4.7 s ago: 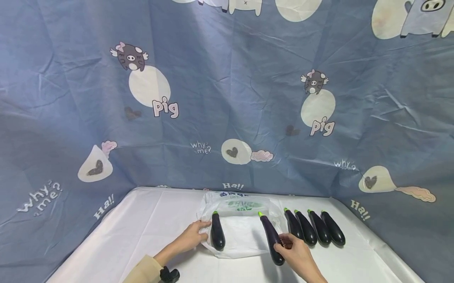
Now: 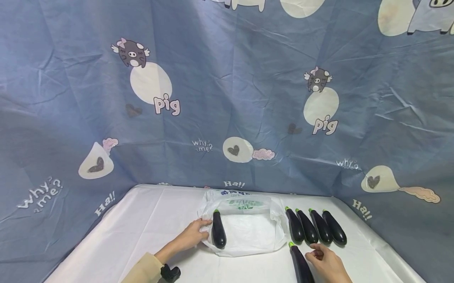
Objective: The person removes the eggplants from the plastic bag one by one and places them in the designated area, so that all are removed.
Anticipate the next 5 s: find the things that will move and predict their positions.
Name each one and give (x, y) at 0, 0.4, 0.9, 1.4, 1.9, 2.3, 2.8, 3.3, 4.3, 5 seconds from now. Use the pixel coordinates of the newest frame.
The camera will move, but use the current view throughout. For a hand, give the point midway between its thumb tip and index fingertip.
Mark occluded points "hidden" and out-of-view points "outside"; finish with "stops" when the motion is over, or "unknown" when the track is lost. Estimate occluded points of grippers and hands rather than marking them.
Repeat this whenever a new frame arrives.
right hand: (304, 251) (293, 239) (271, 228) (249, 223) (231, 227) (224, 230) (217, 231) (216, 234) (219, 233) (225, 239)

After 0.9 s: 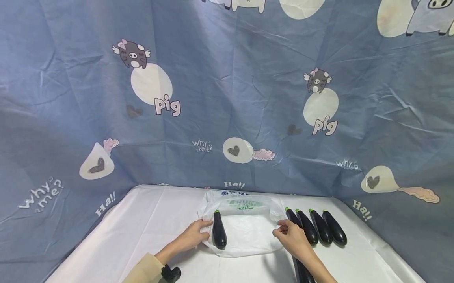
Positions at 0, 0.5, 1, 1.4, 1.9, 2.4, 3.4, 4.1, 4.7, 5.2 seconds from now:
dark purple eggplant: (219, 231) (219, 231) (219, 231) (219, 231) (219, 231) (219, 230) (221, 230) (225, 234) (231, 239) (241, 242)
right hand: (271, 228) (250, 223) (231, 227) (225, 230) (217, 231) (216, 234) (219, 234) (225, 239) (231, 244) (241, 247)

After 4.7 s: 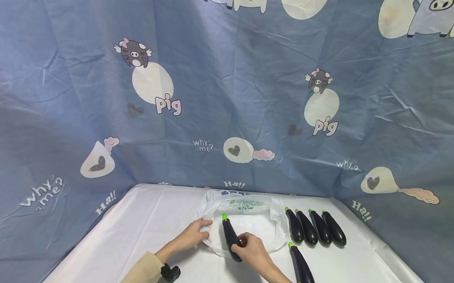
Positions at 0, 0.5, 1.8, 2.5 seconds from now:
dark purple eggplant: (231, 238) (241, 241) (286, 242) hidden
right hand: (231, 243) (241, 247) (287, 247) unknown

